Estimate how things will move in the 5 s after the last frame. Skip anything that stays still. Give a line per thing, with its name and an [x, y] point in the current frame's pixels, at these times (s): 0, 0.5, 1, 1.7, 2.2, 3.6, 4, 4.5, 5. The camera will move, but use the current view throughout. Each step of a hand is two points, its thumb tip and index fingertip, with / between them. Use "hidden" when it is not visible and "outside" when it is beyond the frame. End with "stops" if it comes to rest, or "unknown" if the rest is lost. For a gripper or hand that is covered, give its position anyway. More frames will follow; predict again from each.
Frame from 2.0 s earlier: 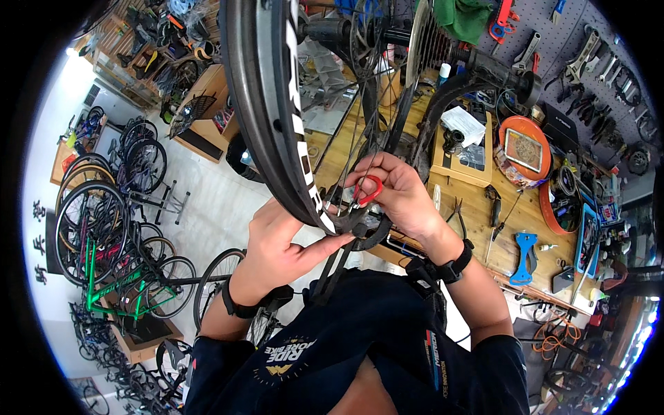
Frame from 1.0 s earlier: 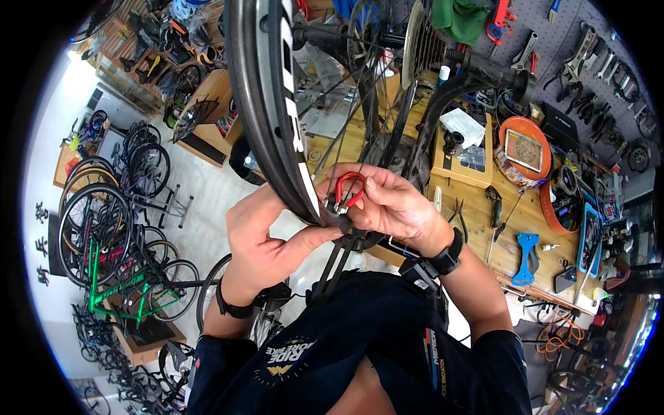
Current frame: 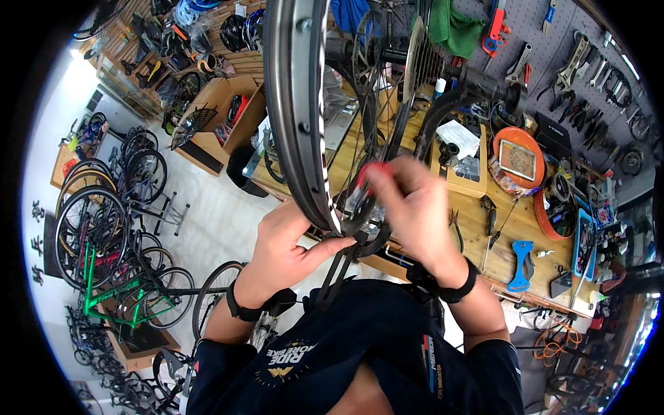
black bicycle wheel with white lettering: [305, 119] [282, 125] [279, 123] [296, 117] [299, 113] [310, 96] [325, 91] [308, 109] [288, 109]
red spoke wrench: [370, 174] [364, 202] [356, 196] [355, 194] [354, 198] [354, 199] [359, 194] [371, 187] [361, 199]
left hand: [348, 243]/[338, 216] [356, 242]/[349, 223] [357, 242]/[351, 221] [353, 242]/[341, 224] [355, 242]/[351, 218] [334, 225]/[321, 195] [344, 235]/[335, 205] [353, 243]/[343, 219] [346, 243]/[338, 221]
right hand: [377, 171]/[382, 176] [358, 194]/[351, 189] [374, 189]/[341, 178] [380, 189]/[334, 180] [344, 195]/[351, 203] [368, 207]/[346, 195] [354, 202]/[355, 199] [353, 189]/[367, 181] [366, 201]/[349, 194]

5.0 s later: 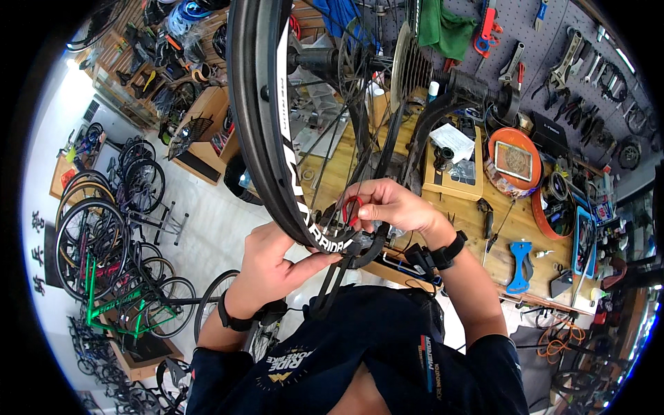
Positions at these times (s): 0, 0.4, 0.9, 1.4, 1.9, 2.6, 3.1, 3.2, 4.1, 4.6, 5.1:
black bicycle wheel with white lettering: [272, 127] [266, 122] [263, 139] [274, 142] [280, 139] [266, 128] [250, 138] [255, 141] [331, 106] [343, 119] [298, 124]
red spoke wrench: [351, 212] [351, 209] [354, 216] [354, 216] [354, 206] [348, 212] [338, 216] [341, 212] [361, 207] [366, 203] [348, 214]
left hand: [336, 258]/[326, 236] [336, 259]/[324, 234] [342, 257]/[331, 234] [346, 256]/[333, 233] [347, 253]/[338, 237] [344, 251]/[335, 236] [335, 260]/[314, 227] [336, 257]/[312, 221] [335, 241]/[311, 200] [352, 260]/[334, 242] [338, 259]/[326, 230]
right hand: [356, 213]/[339, 206] [345, 212]/[351, 208] [368, 204]/[353, 203] [362, 210]/[348, 205] [346, 204]/[336, 201] [343, 201]/[327, 205] [336, 199]/[326, 204] [335, 199]/[330, 202] [362, 211]/[334, 193] [346, 206]/[367, 206] [358, 219]/[335, 207]

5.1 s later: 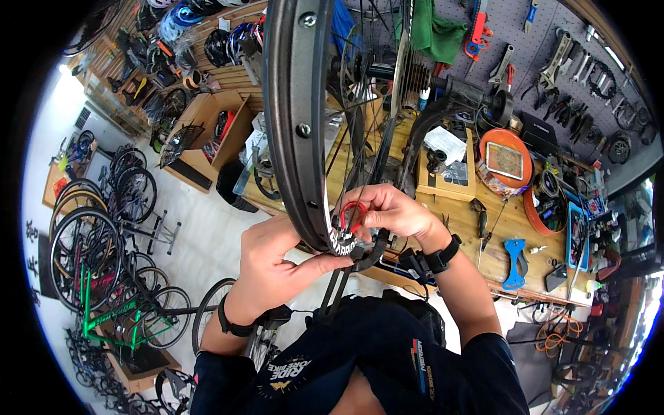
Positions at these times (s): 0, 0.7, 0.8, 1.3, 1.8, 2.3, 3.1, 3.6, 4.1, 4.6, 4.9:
black bicycle wheel with white lettering: [305, 129] [257, 142] [263, 147] [295, 153] [240, 155] [244, 153] [269, 150] [260, 148] [265, 135] [286, 132] [291, 129]
red spoke wrench: [352, 217] [362, 216] [364, 217] [369, 229] [367, 229] [368, 223] [347, 215] [345, 214] [346, 214] [355, 205] [346, 214]
left hand: [346, 260]/[335, 232] [346, 260]/[340, 236] [347, 261]/[339, 236] [346, 264]/[334, 234] [346, 265]/[336, 242] [350, 261]/[341, 236] [357, 264]/[331, 235] [348, 261]/[312, 213] [348, 261]/[307, 213] [338, 254]/[320, 210] [329, 219]/[299, 172]
right hand: [363, 221]/[338, 210] [359, 213]/[360, 215] [359, 215]/[362, 217] [362, 229]/[370, 230] [379, 224]/[382, 225] [372, 233]/[368, 214] [359, 211]/[325, 210] [352, 217]/[323, 200] [360, 209]/[332, 208] [346, 207]/[359, 201] [344, 210]/[330, 201]

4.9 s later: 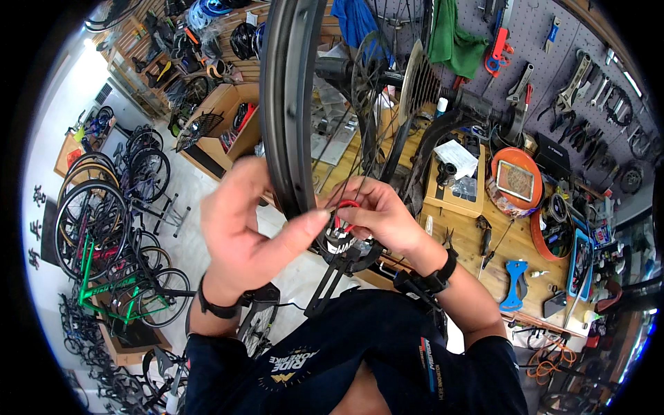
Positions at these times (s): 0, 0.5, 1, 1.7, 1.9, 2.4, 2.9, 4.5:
black bicycle wheel with white lettering: [295, 127] [297, 105] [294, 133] [278, 134] [272, 139] [270, 147] [276, 148] [274, 125]
red spoke wrench: [345, 215] [340, 207] [365, 207] [375, 208] [374, 212] [355, 219] [354, 217] [348, 216]
left hand: [321, 215]/[298, 167] [316, 120]/[297, 71] [333, 260]/[322, 232] [324, 262]/[310, 222] [329, 261]/[322, 233] [338, 262]/[325, 235] stops
right hand: [343, 211]/[332, 200] [354, 207]/[336, 202] [352, 210]/[362, 206] [365, 208]/[372, 210] [381, 202]/[374, 201] [357, 217]/[344, 208] [361, 215]/[343, 208] [337, 205]/[332, 198]

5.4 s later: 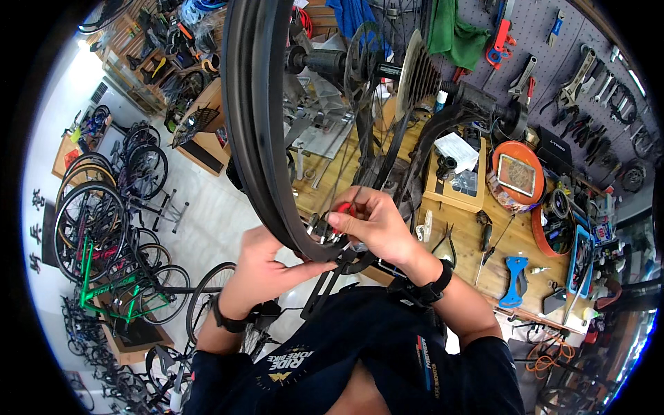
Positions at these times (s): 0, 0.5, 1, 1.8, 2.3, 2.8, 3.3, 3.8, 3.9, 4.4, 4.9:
black bicycle wheel with white lettering: [266, 131] [264, 134] [243, 131] [275, 150] [292, 161] [318, 155] [270, 146] [272, 149] [268, 152] [264, 148] [275, 138]
red spoke wrench: [342, 214] [352, 218] [354, 214] [368, 230] [368, 214] [373, 231] [353, 221] [355, 213] [346, 220] stops
left hand: [327, 265]/[315, 245] [321, 264]/[306, 230] [315, 262]/[299, 240] [317, 260]/[304, 242] [322, 260]/[312, 240] [325, 262]/[317, 237] [325, 264]/[321, 244] [328, 264]/[321, 243] [327, 264]/[320, 242] [327, 265]/[314, 240] [331, 270]/[318, 244]
right hand: [328, 218]/[333, 212] [353, 224]/[336, 212] [340, 220]/[350, 224] [353, 227]/[362, 229] [352, 213]/[363, 216] [372, 229]/[385, 236] [354, 226]/[352, 214] [356, 219]/[347, 201] [351, 223]/[342, 202] [345, 227]/[327, 204] [342, 223]/[332, 217]

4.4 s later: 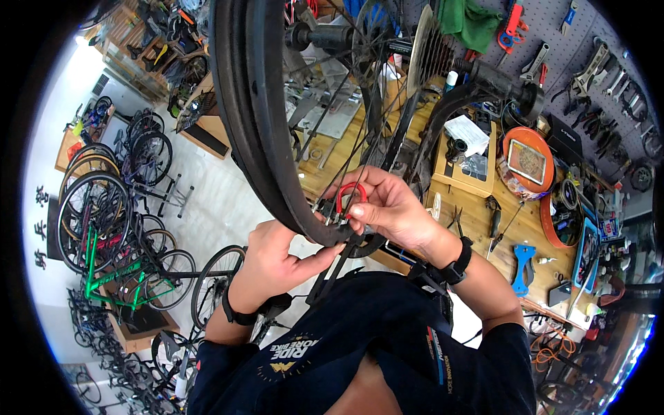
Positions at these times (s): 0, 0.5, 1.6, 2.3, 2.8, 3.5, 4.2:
black bicycle wheel with white lettering: [268, 124] [279, 113] [289, 100] [280, 105] [265, 108] [276, 123] [276, 117]
red spoke wrench: [351, 200] [352, 200] [340, 191] [357, 199] [366, 197] [374, 207] [370, 202]
left hand: [333, 248]/[321, 221] [337, 253]/[324, 226] [323, 241]/[307, 217] [325, 247]/[310, 214] [329, 246]/[319, 223] stops
right hand: [353, 208]/[335, 183] [351, 204]/[340, 197] [349, 197]/[335, 185] [358, 214]/[340, 194] [360, 206]/[358, 198] [364, 211]/[371, 204] [368, 210]/[384, 206]

